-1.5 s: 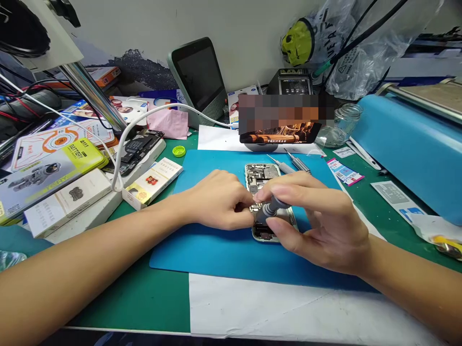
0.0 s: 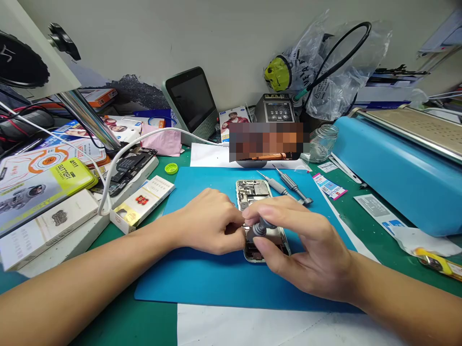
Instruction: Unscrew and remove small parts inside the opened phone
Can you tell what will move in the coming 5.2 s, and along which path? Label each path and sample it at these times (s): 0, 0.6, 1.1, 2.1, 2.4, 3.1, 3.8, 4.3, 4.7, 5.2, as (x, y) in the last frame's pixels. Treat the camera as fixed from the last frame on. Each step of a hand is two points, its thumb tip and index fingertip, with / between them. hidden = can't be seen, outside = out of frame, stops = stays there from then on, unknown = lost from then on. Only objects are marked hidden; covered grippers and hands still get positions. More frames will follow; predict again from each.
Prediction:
dark gray precision screwdriver: (258, 228) (261, 220) (269, 211) (287, 194) (304, 182) (283, 195) (269, 207) (270, 205) (269, 206) (273, 210)
left hand: (243, 233)/(222, 231) (243, 231)/(224, 232) (237, 232)/(228, 234) (245, 219)/(243, 225) (224, 204)/(218, 210) (218, 211)/(209, 218) (238, 240)/(226, 237) (238, 244)/(226, 242) (240, 245)/(238, 244) (249, 248)/(247, 250)
right hand: (260, 238)/(255, 220) (260, 236)/(262, 201) (265, 223)/(274, 186) (277, 206)/(297, 168) (289, 190)/(320, 150) (274, 201)/(286, 168) (262, 214)/(269, 186) (262, 214)/(270, 185) (263, 215)/(272, 185) (265, 221)/(276, 185)

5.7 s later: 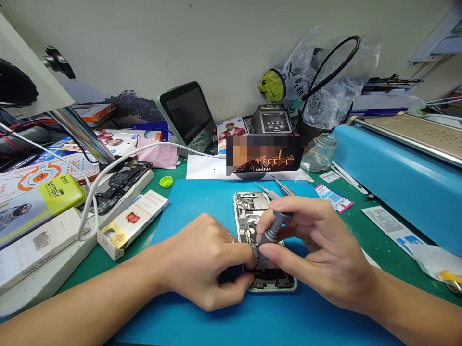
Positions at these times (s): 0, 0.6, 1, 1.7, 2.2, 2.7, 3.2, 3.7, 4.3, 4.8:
dark gray precision screwdriver: (271, 234) (271, 231) (272, 228) (277, 236) (299, 219) (287, 235) (289, 232) (279, 229) (281, 225) (283, 226)
left hand: (245, 271)/(246, 275) (241, 270)/(247, 273) (246, 271)/(246, 271) (244, 264)/(243, 271) (232, 227)/(232, 233) (218, 205)/(218, 212) (214, 209)/(216, 215) (215, 217)/(221, 223) (249, 265)/(248, 267) (251, 262)/(253, 258)
right hand: (264, 245)/(271, 211) (263, 242)/(271, 205) (265, 240)/(276, 205) (270, 250)/(287, 214) (282, 232)/(322, 194) (278, 250)/(297, 217) (278, 246)/(300, 213) (272, 237)/(281, 208) (271, 235)/(285, 204) (274, 238)/(294, 205)

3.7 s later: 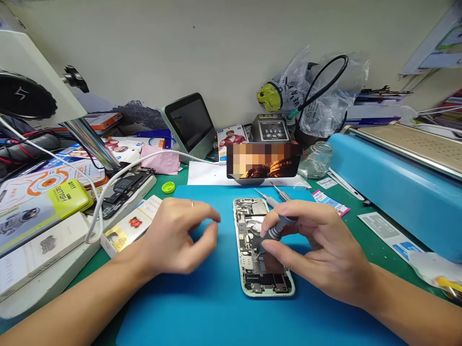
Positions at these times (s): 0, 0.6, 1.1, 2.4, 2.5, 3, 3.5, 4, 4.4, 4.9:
dark gray precision screwdriver: (274, 233) (276, 229) (278, 230) (277, 229) (278, 229) (282, 228) (290, 217) (283, 216) stops
small silver metal plate: (246, 261) (246, 261) (246, 261) hidden hidden hidden (240, 228) (221, 227) (207, 226) (201, 228)
left hand: (215, 222)/(221, 227) (247, 269)/(246, 272) (249, 267)/(251, 263) (249, 269)/(250, 267) (247, 270)/(252, 267) (252, 263)/(249, 262) (237, 227)/(232, 231) (219, 204)/(212, 212) (212, 218)/(202, 228) (207, 221)/(198, 228)
right hand: (269, 241)/(275, 212) (268, 239)/(279, 209) (271, 242)/(287, 210) (270, 238)/(286, 209) (271, 238)/(287, 210) (276, 236)/(295, 208) (280, 225)/(304, 198) (276, 221)/(294, 195) (273, 219)/(292, 193) (273, 221)/(290, 194)

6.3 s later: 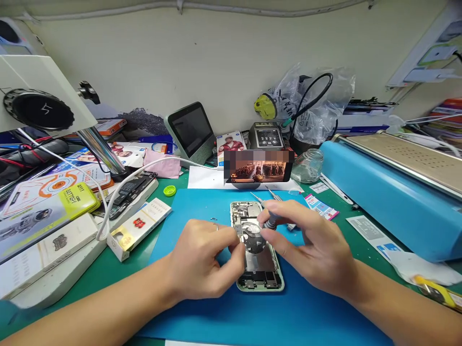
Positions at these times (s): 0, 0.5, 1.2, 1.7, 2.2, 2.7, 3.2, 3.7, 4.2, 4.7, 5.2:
dark gray precision screwdriver: (271, 222) (268, 229) (261, 229) (275, 220) (274, 207) (299, 184) (292, 183) (296, 179) (299, 177) (296, 185) (288, 193)
left hand: (239, 243)/(228, 260) (241, 251)/(229, 262) (231, 243)/(221, 253) (241, 243)/(222, 258) (241, 255)/(236, 242) (236, 250)/(235, 234) (234, 246)/(230, 233) (233, 249)/(228, 237) (237, 249)/(232, 238) (241, 245)/(228, 240) (259, 315)/(233, 325)
right hand: (266, 232)/(264, 206) (263, 237)/(261, 213) (257, 234)/(247, 214) (267, 227)/(275, 199) (262, 209)/(271, 190) (281, 194)/(308, 165) (280, 189)/(302, 161) (285, 183)/(305, 155) (286, 183)/(305, 157) (283, 190)/(304, 158) (279, 196)/(294, 163)

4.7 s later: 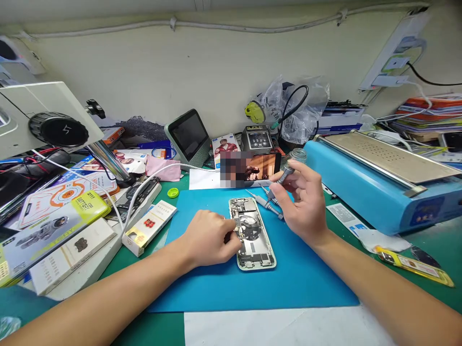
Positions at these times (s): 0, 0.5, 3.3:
left hand: (240, 236)/(229, 232) (256, 285)/(237, 294) (295, 324)/(301, 311)

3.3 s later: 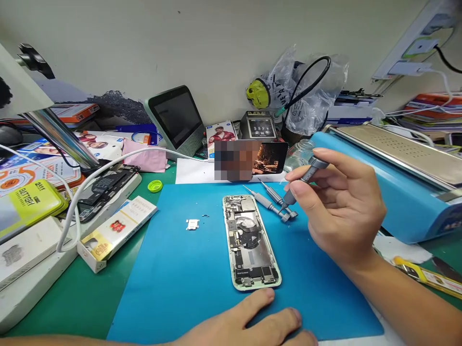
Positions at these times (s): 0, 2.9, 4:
dark gray precision screwdriver: (301, 185) (303, 174) (304, 180)
right hand: (290, 183)/(315, 145) (295, 171)/(322, 148) (300, 173)/(307, 178)

